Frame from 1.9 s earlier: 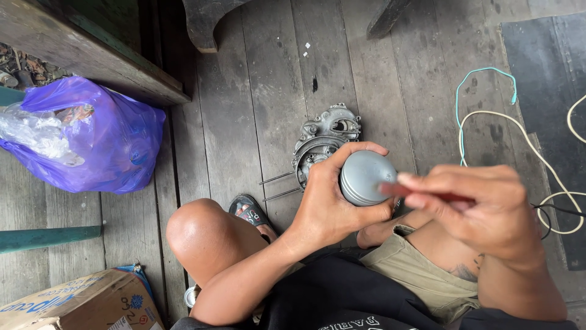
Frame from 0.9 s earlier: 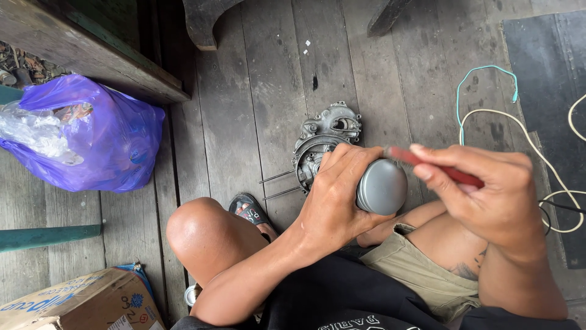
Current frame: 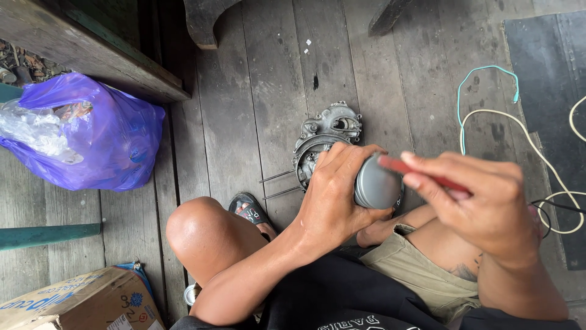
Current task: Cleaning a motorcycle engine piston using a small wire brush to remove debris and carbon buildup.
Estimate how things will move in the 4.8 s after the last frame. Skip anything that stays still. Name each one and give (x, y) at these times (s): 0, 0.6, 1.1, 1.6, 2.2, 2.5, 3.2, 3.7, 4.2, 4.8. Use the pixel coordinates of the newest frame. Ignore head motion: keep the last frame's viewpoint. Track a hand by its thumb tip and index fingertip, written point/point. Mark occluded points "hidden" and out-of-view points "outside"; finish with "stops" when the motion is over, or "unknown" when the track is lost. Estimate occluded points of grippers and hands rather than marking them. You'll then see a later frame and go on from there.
silver metal piston: (377, 183) (364, 171) (360, 166) (365, 167) (370, 163) (368, 161) (374, 164) (372, 165) (374, 168) (376, 168)
red-handled wire brush: (425, 176) (426, 184) (421, 176) (421, 170) (421, 172) (414, 180) (426, 162) (419, 181) (414, 189) (419, 183)
left hand: (388, 207)/(383, 154) (387, 199)/(377, 154) (385, 187)/(372, 152) (382, 190)/(366, 144) (380, 188)/(368, 135) (377, 187)/(365, 134) (377, 193)/(369, 134) (376, 195)/(371, 138) stops
right hand: (408, 182)/(405, 159) (409, 194)/(406, 170) (405, 180)/(404, 159) (408, 173)/(404, 153) (407, 178)/(404, 154) (401, 186)/(395, 162) (412, 165)/(411, 143) (402, 187)/(397, 172) (403, 197)/(395, 174) (403, 188)/(397, 170)

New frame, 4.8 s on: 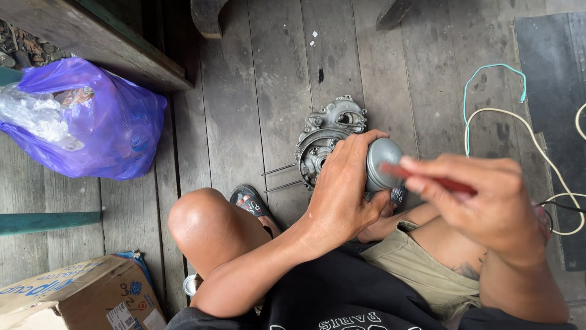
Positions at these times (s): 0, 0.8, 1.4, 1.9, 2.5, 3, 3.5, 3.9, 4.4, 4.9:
silver metal piston: (384, 164) (383, 163) (382, 165) (387, 165) (385, 161) (384, 163) (382, 163) (384, 164) (374, 157) (373, 157)
red-handled wire brush: (428, 180) (424, 187) (438, 164) (437, 170) (435, 157) (436, 162) (437, 155) (437, 153) (441, 161) (439, 175)
right hand: (411, 185)/(406, 166) (410, 194)/(403, 174) (417, 172)/(417, 147) (418, 179)/(418, 153) (420, 160)/(420, 138) (416, 169)/(417, 141) (423, 158)/(424, 137) (425, 158)/(424, 138) (427, 166)/(425, 142) (425, 186)/(419, 162)

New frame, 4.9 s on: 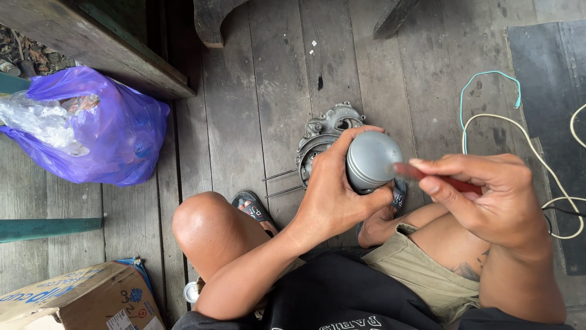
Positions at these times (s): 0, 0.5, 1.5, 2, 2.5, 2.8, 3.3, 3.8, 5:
silver metal piston: (373, 161) (372, 162) (373, 162) (367, 157) (367, 156) (365, 154) (365, 154) (380, 167) (383, 172)
red-handled wire brush: (437, 179) (438, 169) (435, 171) (432, 173) (434, 167) (429, 183) (430, 180) (433, 164) (433, 177)
left hand: (382, 190)/(379, 134) (383, 192)/(380, 136) (384, 192)/(378, 139) (378, 182)/(369, 130) (378, 178)/(369, 129) (373, 179)/(366, 126) (374, 179)/(366, 126) (379, 197)/(382, 138) (387, 201)/(386, 146)
right hand: (423, 190)/(418, 167) (423, 174)/(423, 152) (416, 178)/(416, 155) (415, 180)/(414, 156) (417, 172)/(419, 150) (413, 190)/(411, 165) (412, 187)/(412, 162) (418, 168)/(418, 146) (413, 183)/(410, 164)

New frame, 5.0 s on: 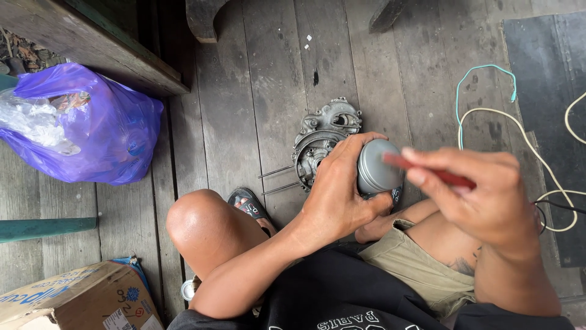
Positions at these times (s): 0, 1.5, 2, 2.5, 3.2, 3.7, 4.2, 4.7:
silver metal piston: (378, 167) (378, 172) (373, 172) (381, 182) (375, 164) (370, 162) (359, 156) (367, 156)
red-handled wire brush: (428, 171) (424, 173) (434, 163) (424, 158) (434, 166) (429, 173) (417, 178) (407, 169)
left hand: (383, 196)/(382, 140) (384, 205)/(382, 145) (387, 198)/(398, 151) (394, 223)/(408, 149) (364, 166)/(367, 123) (365, 185)/(359, 122) (368, 180)/(349, 128) (394, 174)/(356, 128)
right hand: (409, 177)/(406, 158) (409, 182)/(402, 161) (416, 172)/(420, 146) (417, 166)/(415, 146) (417, 173)/(415, 149) (416, 185)/(408, 160) (408, 186)/(401, 163) (401, 173)/(400, 155)

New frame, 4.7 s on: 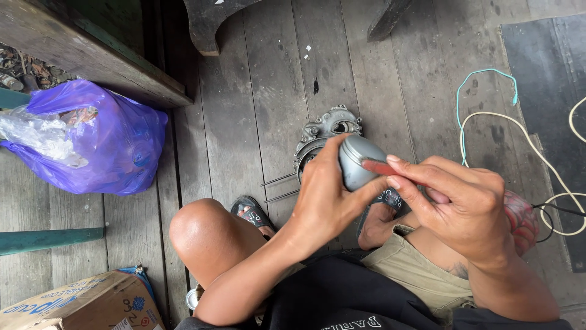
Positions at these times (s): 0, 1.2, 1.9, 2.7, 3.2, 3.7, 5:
red-handled wire brush: (401, 174) (420, 172) (424, 169) (428, 170) (430, 169) (433, 173) (432, 166)
left hand: (388, 179)/(350, 135) (372, 173)/(332, 119) (375, 176)/(338, 121) (386, 182)/(353, 134) (375, 174)/(375, 156) (330, 150)/(384, 148) (378, 189)/(371, 135)
right hand: (396, 179)/(394, 161) (404, 172)/(409, 152) (407, 170)/(411, 151) (410, 171)/(415, 150) (411, 170)/(418, 152) (414, 172)/(422, 157) (413, 164)/(417, 146)

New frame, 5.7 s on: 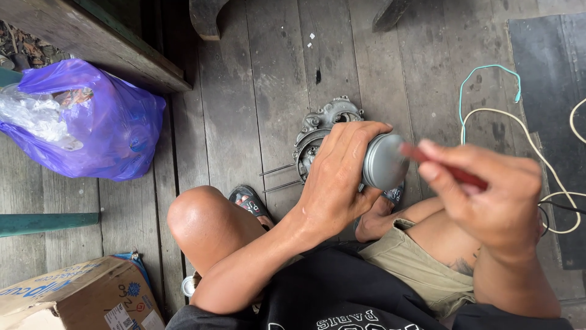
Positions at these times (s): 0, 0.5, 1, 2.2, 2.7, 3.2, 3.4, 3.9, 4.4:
red-handled wire brush: (442, 167) (440, 169) (437, 170) (415, 190) (429, 190) (432, 180) (440, 164) (439, 172) (432, 184)
right hand: (422, 167)/(429, 146) (417, 170)/(422, 152) (413, 172)/(416, 155) (403, 197)/(400, 175) (410, 195)/(410, 173) (412, 180)/(413, 162) (425, 167)/(429, 146) (417, 178)/(419, 153) (412, 189)/(410, 169)

